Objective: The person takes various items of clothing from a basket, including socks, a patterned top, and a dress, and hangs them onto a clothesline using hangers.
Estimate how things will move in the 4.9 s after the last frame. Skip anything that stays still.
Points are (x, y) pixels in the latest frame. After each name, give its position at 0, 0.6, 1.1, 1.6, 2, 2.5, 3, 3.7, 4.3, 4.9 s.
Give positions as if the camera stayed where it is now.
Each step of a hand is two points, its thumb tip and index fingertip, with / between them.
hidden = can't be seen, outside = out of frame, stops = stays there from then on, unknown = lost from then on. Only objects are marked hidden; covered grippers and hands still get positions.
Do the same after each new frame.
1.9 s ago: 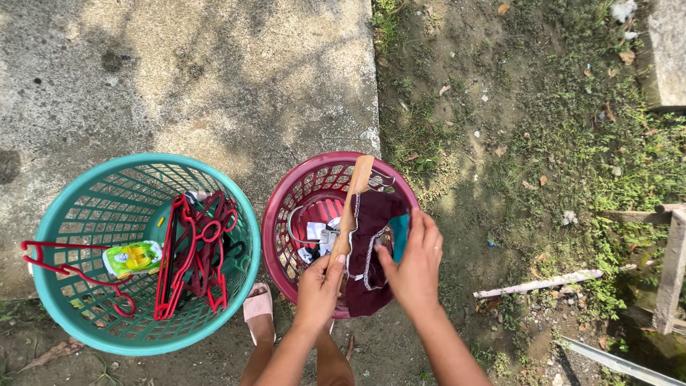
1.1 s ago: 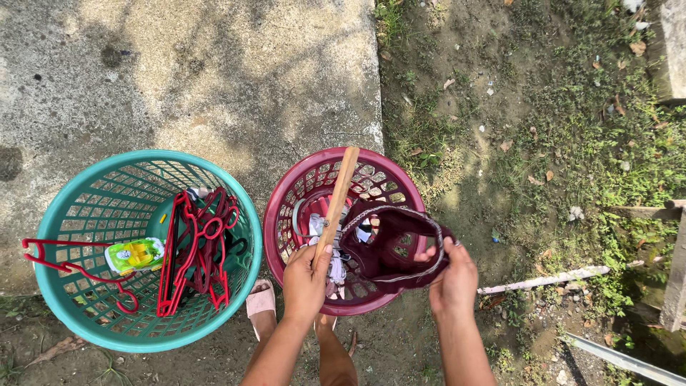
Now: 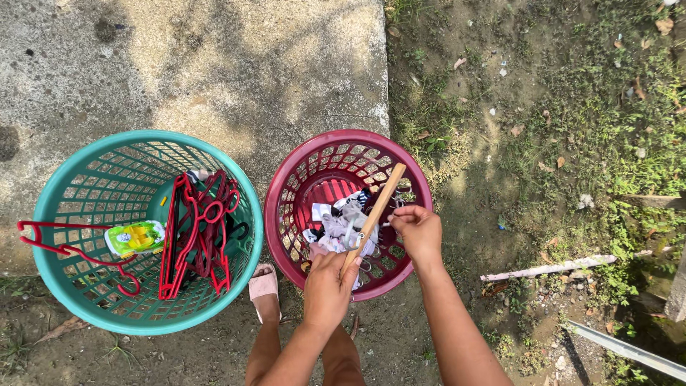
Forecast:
wooden multi-hook hanger with underwear: (371, 223) (352, 215) (316, 196) (295, 196) (319, 194) (322, 196) (318, 197) (338, 212) (320, 216) (320, 207)
maroon underwear with white trim: (392, 231) (367, 198) (326, 175) (321, 180) (334, 178) (340, 175) (336, 177) (357, 195) (348, 202) (337, 198)
pale lavender and black sock: hidden hidden (363, 219) (363, 219) (363, 219) (362, 221) (364, 217) (367, 208) (354, 195) (343, 184)
left hand: (358, 261)/(352, 257) (341, 252)/(341, 251) (306, 236)/(300, 232) (297, 230)/(290, 230) (317, 226)/(311, 227) (324, 230)/(318, 230) (319, 229)/(316, 239) (324, 251)/(320, 250) (310, 257)/(315, 262) (314, 240)/(312, 246)
right hand: (391, 218)/(394, 212) (388, 218)/(390, 207) (378, 209)/(382, 201) (372, 249)/(368, 244) (364, 246)/(363, 246) (367, 219)/(364, 218) (374, 219)/(371, 214) (379, 204)/(368, 199) (369, 201)/(357, 187) (369, 216)/(367, 213)

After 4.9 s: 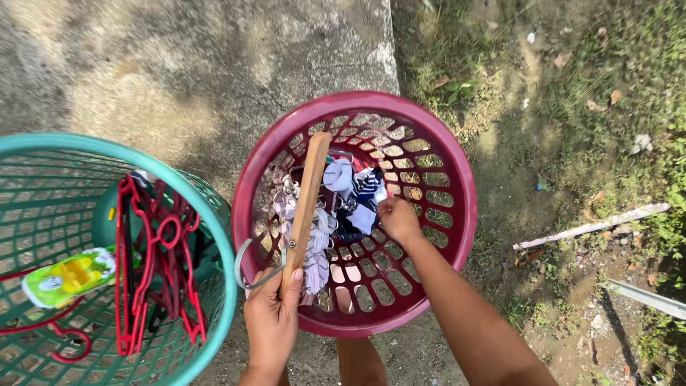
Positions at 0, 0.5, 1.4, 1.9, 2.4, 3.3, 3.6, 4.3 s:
wooden multi-hook hanger with underwear: (304, 214) (322, 209) (365, 251) hidden hidden hidden hidden hidden
maroon underwear with white trim: (330, 199) (322, 170) (361, 209) outside hidden hidden hidden hidden
pale lavender and black sock: (339, 176) (354, 173) (428, 223) outside hidden hidden hidden hidden
pale lavender and black sock: (362, 219) (370, 207) (476, 209) (572, 245) hidden hidden hidden hidden
left hand: (297, 270)/(297, 276) (313, 263)/(307, 262) (282, 372)/(282, 340) unknown
right hand: (382, 210)/(379, 207) (375, 207)/(377, 202) (480, 176)/(472, 150) (558, 192)/(520, 153) unknown

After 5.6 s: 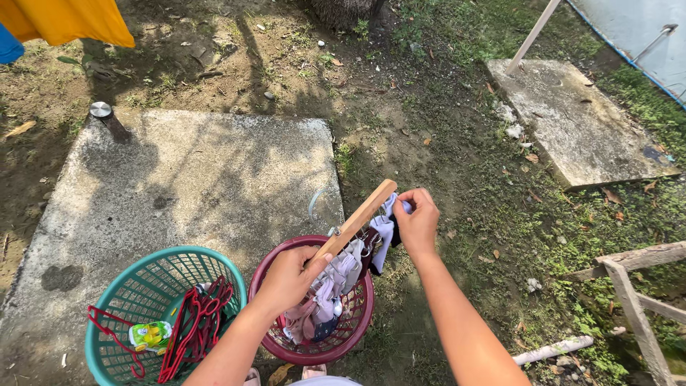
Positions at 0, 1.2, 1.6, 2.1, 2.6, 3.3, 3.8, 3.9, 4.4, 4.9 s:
wooden multi-hook hanger with underwear: (353, 225) (355, 236) (355, 231) (356, 234) (349, 227) (338, 221) (336, 230) (344, 242) (399, 362) outside
maroon underwear with white trim: (368, 247) (370, 260) (373, 255) (372, 266) (366, 245) (354, 242) (344, 265) (345, 271) outside outside
pale lavender and black sock: (399, 209) (398, 230) (406, 224) (411, 238) (395, 218) (379, 214) (375, 238) (382, 259) outside outside
left hand: (329, 259)/(326, 259) (330, 264)/(325, 267) (333, 263)/(328, 266) (332, 263)/(325, 263) (328, 259)/(323, 262) (314, 251)/(312, 253) (301, 255)/(303, 255) (305, 264)/(304, 265) (349, 358)/(338, 352) outside
right hand: (397, 201)/(402, 201) (386, 224)/(387, 217) (416, 202)/(400, 200) (400, 224)/(396, 227) (381, 247)/(381, 245) (387, 217)/(390, 210) (374, 240)/(376, 228) (386, 256)/(388, 244) outside outside

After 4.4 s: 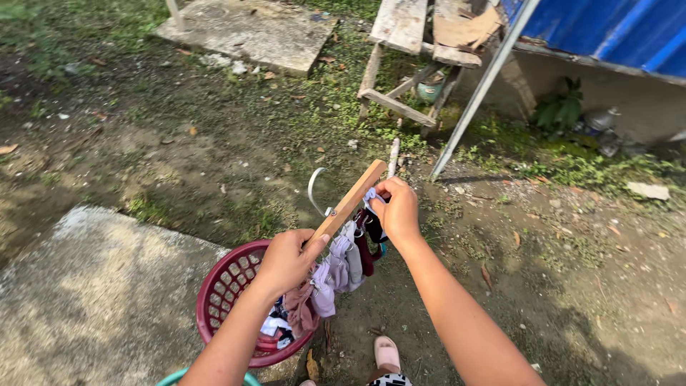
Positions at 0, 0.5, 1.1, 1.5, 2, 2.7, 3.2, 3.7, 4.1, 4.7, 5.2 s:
wooden multi-hook hanger with underwear: (345, 206) (494, 196) (644, 199) outside outside outside outside outside hidden hidden hidden
maroon underwear with white trim: (364, 249) (483, 243) (608, 251) (645, 265) (677, 238) (684, 180) outside outside hidden hidden hidden
pale lavender and black sock: (374, 204) (500, 210) (637, 226) outside outside outside outside outside hidden hidden hidden
left hand: (326, 238)/(319, 250) (476, 216)/(452, 230) (622, 207)/(592, 215) (660, 202)/(637, 208) (662, 207)/(647, 215) outside outside outside unknown
right hand: (373, 199)/(377, 191) (522, 196)/(526, 194) (672, 208)/(671, 212) outside outside outside outside unknown

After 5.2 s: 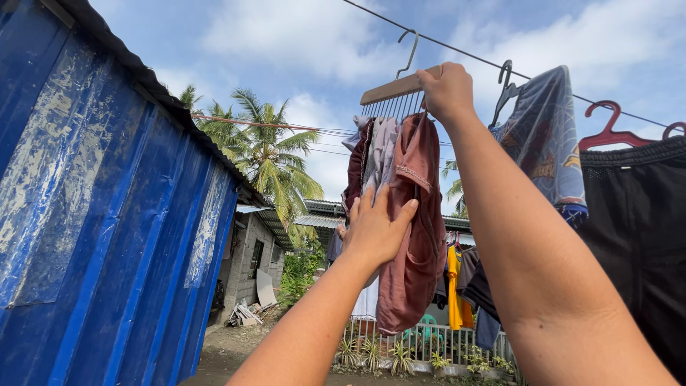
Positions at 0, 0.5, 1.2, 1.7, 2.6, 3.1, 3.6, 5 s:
pale lavender and black sock: (356, 134) (338, 139) hidden hidden hidden hidden hidden hidden
left hand: (415, 205)/(383, 184) (419, 223)/(380, 193) outside outside unknown
right hand: (417, 73)/(429, 82) (502, 122)/(452, 123) outside/(464, 367) outside unknown

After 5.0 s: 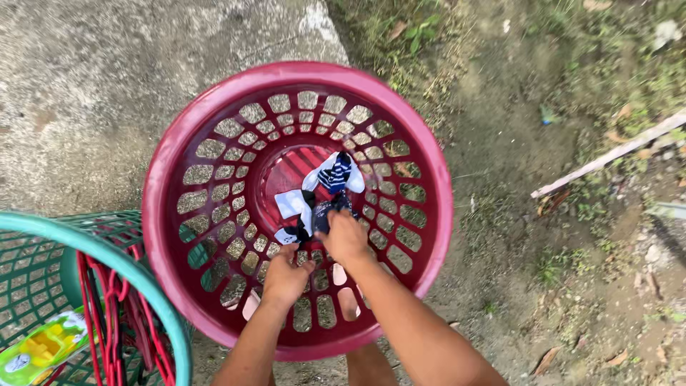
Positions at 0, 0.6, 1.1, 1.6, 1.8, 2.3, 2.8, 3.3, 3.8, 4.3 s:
navy patterned underwear: (330, 212) (455, 293) outside outside outside outside outside outside outside outside
left hand: (312, 260)/(296, 243) (347, 337)/(355, 270) unknown

